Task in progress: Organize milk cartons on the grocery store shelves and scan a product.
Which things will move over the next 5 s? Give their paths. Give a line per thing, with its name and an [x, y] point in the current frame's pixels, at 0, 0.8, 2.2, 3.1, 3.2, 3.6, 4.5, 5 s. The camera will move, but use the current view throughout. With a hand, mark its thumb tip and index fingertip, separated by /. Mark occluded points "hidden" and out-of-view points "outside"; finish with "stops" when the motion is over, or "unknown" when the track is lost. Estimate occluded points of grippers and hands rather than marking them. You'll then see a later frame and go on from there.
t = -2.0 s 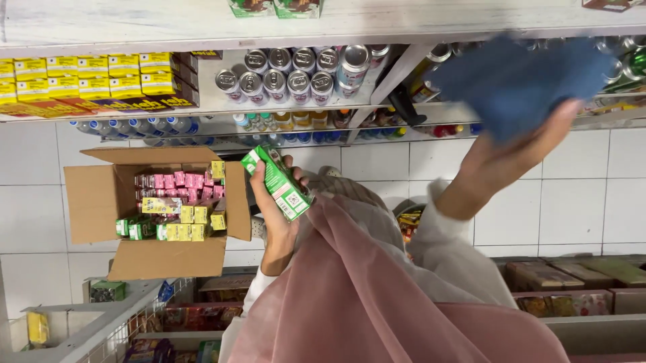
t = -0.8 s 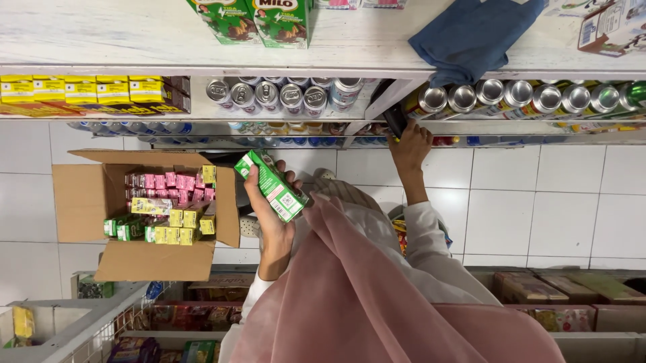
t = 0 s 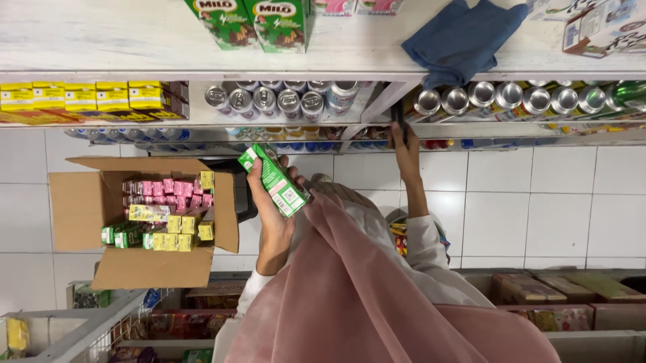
black barcode scanner: [399, 121] [443, 230] [301, 246] [397, 181] [397, 166] [393, 137] [382, 112] [353, 160]
green Milo carton: [273, 180] [306, 136] [309, 167] [280, 177] [267, 183] [248, 206] [266, 192] [281, 179]
left hand: [253, 162]/[274, 158] [305, 139]/[295, 107] [322, 150]/[318, 140] [295, 177]/[286, 146] [282, 179]/[274, 152] [261, 195]/[254, 178] [267, 177]/[261, 168] [258, 162]/[291, 161]
right hand: [394, 124]/[390, 129] [443, 247]/[437, 208] [340, 254]/[340, 217] [401, 192]/[415, 182] [401, 173]/[409, 166] [391, 128]/[396, 125] [384, 124]/[410, 103] [407, 134]/[417, 120]

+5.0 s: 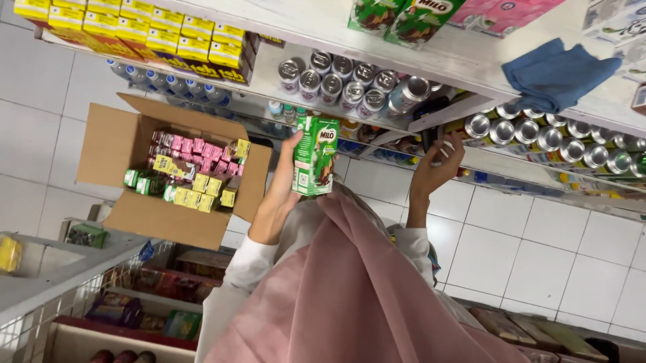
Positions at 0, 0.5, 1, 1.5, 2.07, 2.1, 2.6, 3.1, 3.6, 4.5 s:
green Milo carton: [316, 155] [341, 176] [351, 162] [307, 75] [323, 39] [324, 39] [329, 51] [336, 60] [334, 65] [332, 36]
left hand: [299, 134]/[328, 141] [328, 150]/[355, 157] [350, 186]/[346, 146] [308, 88]/[299, 44] [302, 40]/outside [304, 40]/outside [303, 40]/[320, 4] [310, 60]/[303, 9] [330, 78]/[333, 15] [340, 61]/outside
right hand: [436, 142]/[449, 131] [369, 162]/[359, 132] [355, 179]/[362, 151] [386, 50]/[416, 5] [382, 43]/[389, 20] [383, 43]/[389, 22] [370, 51]/[388, 28] [338, 62]/[349, 50] [333, 86]/[343, 69] [367, 59]/[416, 3]

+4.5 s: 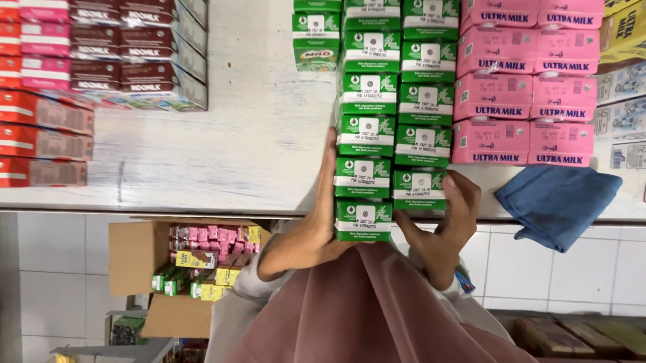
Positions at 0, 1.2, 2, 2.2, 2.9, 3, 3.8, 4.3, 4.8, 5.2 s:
green Milo carton: [363, 220] [304, 276] stops
green Milo carton: [175, 284] [175, 284] [175, 284] [175, 284] [199, 266] [196, 268] [212, 312] [310, 323] [391, 302] [357, 288]
left hand: [375, 233]/[327, 150] [353, 298]/[326, 266] [183, 345]/[177, 340] [179, 315]/[165, 317] [216, 264]/[200, 263] [213, 267]/[198, 265] [209, 324]/[235, 314] [309, 339]/[312, 316] [306, 338]/[294, 320] [300, 283]/[259, 255]
right hand: [396, 206]/[447, 177] [412, 176]/[493, 170] [332, 232]/[335, 224] [220, 266]/[211, 249] [197, 269]/[186, 269] [196, 270]/[185, 269] [208, 304]/[205, 288] [318, 324]/[318, 298] [385, 303]/[424, 298] [363, 277]/[386, 302]

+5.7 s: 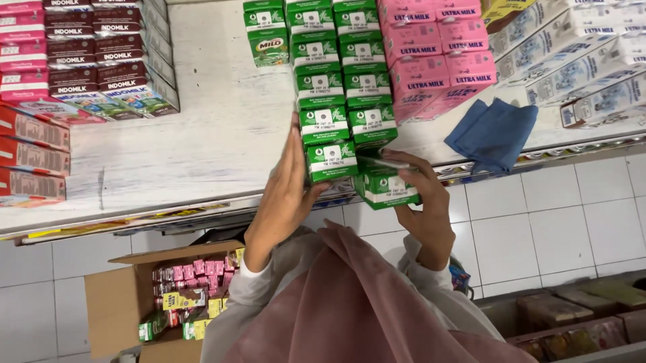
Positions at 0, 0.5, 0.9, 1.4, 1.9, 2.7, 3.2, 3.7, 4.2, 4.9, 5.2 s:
green Milo carton: [388, 183] [390, 157] [395, 169] [406, 180] [409, 177] [399, 183] [403, 151] [403, 145] [398, 153] [391, 154] [380, 159]
left hand: [329, 184]/[293, 126] [337, 187]/[302, 128] [336, 190]/[303, 133] [332, 187]/[313, 132] [333, 173]/[328, 126] [336, 173]/[324, 121] [345, 170]/[325, 124] [356, 173]/[344, 148] [358, 187]/[354, 168] [332, 176]/[304, 106] [345, 173]/[298, 114]
right hand: [387, 189]/[400, 171] [362, 179]/[408, 138] [372, 192]/[409, 159] [388, 192]/[420, 182] [393, 190]/[428, 186] [408, 204]/[421, 173] [384, 171]/[421, 157] [381, 178]/[401, 149] [382, 175]/[398, 158] [399, 172]/[407, 117] [385, 176]/[401, 130]

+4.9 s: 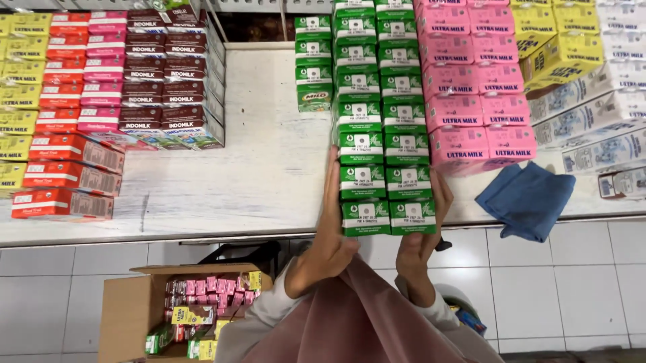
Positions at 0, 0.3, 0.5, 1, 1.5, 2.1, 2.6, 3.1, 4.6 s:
green Milo carton: [413, 217] [402, 218] [400, 189] stops
row of three small Milo cartons: [314, 58] [314, 58] [314, 58] [314, 58] [314, 58] [314, 58] [314, 58] [299, 16] [299, 75]
left hand: [354, 233]/[332, 161] [366, 227]/[325, 167] [351, 221]/[316, 186] [343, 270]/[337, 262] [328, 299]/[321, 288] [298, 259]/[286, 226] [282, 72]/[249, 1] [289, 78]/[271, 9] [290, 125]/[275, 71]
right hand: [419, 233]/[429, 177] [404, 233]/[423, 189] [384, 225]/[414, 191] [390, 218]/[394, 204] [415, 200]/[421, 191] [443, 271]/[434, 230] [383, 99]/outside [313, 61]/outside [280, 54]/[279, 50]

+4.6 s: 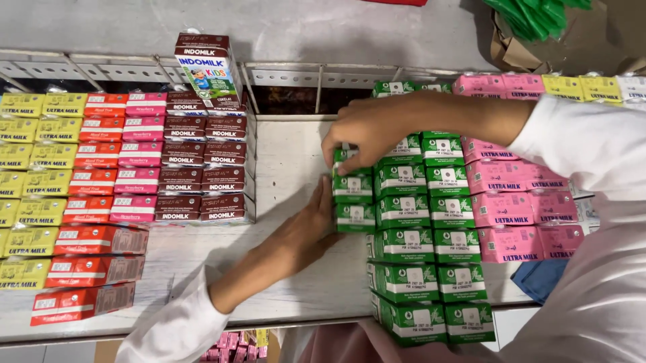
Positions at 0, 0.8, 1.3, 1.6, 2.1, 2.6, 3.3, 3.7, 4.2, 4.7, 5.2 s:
row of three small Milo cartons: [353, 189] [360, 210] [353, 209] [386, 219] [386, 219] hidden hidden hidden hidden hidden hidden
left hand: [342, 233]/[327, 180] [355, 258]/[333, 188] [357, 258]/[329, 196] [371, 300]/[328, 215] [457, 314]/[480, 314] outside outside outside outside outside outside
right hand: [341, 178]/[336, 168] [352, 194]/[341, 185] [417, 276]/[392, 215] [487, 361]/[467, 303] [503, 301]/[520, 293] [515, 225]/[553, 217] outside outside outside/[193, 356] outside [187, 359]/outside

